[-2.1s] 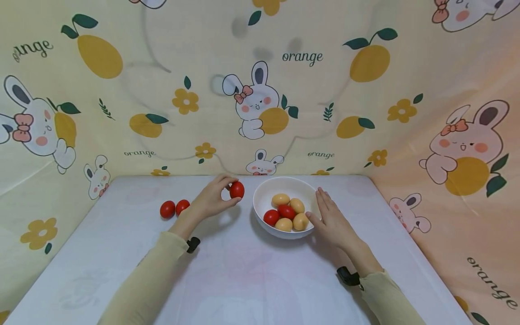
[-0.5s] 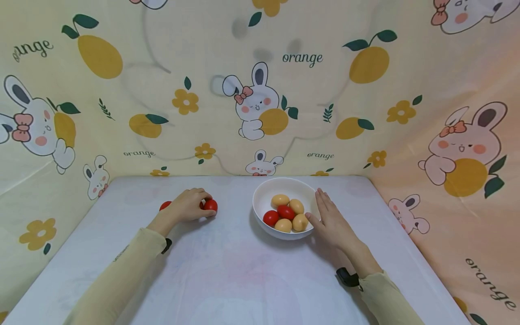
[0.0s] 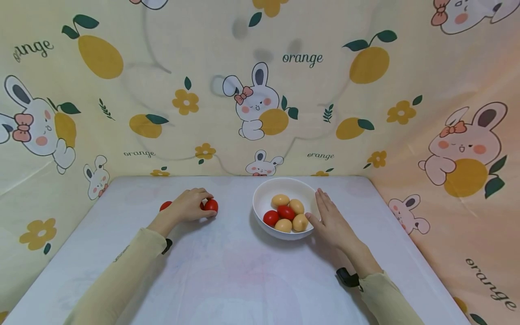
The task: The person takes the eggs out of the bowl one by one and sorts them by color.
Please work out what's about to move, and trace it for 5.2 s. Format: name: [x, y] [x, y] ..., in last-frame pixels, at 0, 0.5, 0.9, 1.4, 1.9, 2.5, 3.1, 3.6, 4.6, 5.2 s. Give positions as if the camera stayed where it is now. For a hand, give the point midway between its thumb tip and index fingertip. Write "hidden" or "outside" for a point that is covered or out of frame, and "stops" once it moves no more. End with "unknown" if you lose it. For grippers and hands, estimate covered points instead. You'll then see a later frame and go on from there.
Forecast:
red egg: [271, 218] [271, 218] [271, 218] [271, 218] [271, 218] [271, 218] [272, 218] [272, 218] [278, 207] [274, 193]
left hand: [219, 206] [227, 200] [241, 197] [261, 197] [279, 203] [282, 213] [281, 218] [281, 218] [286, 207] [281, 194]

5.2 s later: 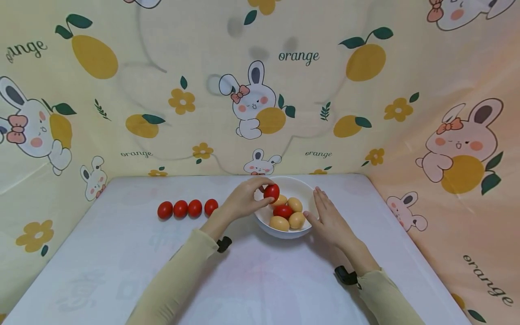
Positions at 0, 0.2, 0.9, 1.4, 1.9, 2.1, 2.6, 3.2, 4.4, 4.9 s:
red egg: [271, 192] [267, 191] [247, 188] [233, 196] [229, 201] [229, 203] [228, 205] [225, 206] hidden [224, 204]
left hand: [279, 193] [274, 191] [254, 187] [242, 196] [237, 200] [237, 201] [236, 204] [233, 206] [257, 194] [278, 200]

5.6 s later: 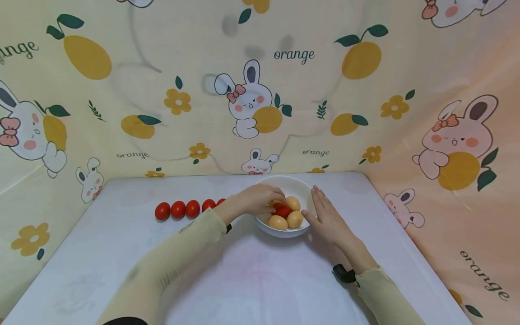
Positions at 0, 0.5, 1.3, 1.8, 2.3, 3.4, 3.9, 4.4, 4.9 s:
red egg: [282, 211] [281, 211] [281, 211] [282, 203] [280, 190] [240, 187] [235, 198] [235, 204] [236, 205]
left hand: [285, 208] [288, 212] [289, 213] [289, 204] [286, 191] [248, 188] [242, 199] [243, 204] [243, 205]

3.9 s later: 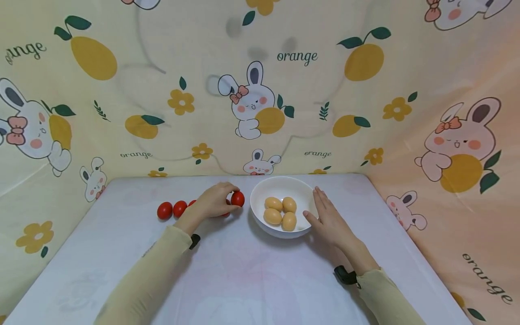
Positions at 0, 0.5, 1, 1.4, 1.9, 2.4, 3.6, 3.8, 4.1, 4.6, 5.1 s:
left hand: [244, 199] [245, 204] [245, 206] [245, 205] [249, 196] [263, 191] [297, 204] [299, 204] [300, 205] [298, 204] [297, 200]

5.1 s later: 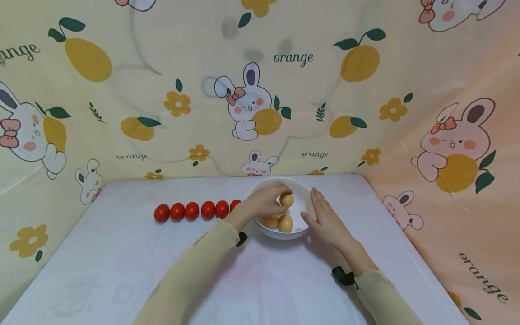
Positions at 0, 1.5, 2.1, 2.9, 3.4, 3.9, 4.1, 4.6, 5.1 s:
tan egg: [287, 200] [236, 207] [197, 217] [161, 239] [151, 245] stops
left hand: [294, 201] [245, 206] [205, 220] [167, 239] [159, 243] [158, 244] [158, 244] [168, 230] [196, 214]

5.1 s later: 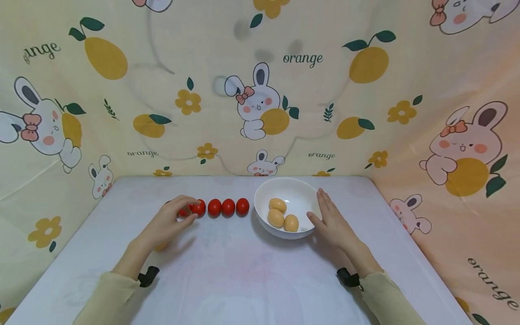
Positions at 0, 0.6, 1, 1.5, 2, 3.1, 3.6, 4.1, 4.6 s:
tan egg: [277, 205] [277, 205] [277, 205] [277, 205] [277, 205] [285, 206] [286, 204] [288, 201] [283, 196]
left hand: [204, 211] [238, 200] [259, 197] [278, 198] [286, 201] [294, 207] [294, 205] [296, 202] [291, 197]

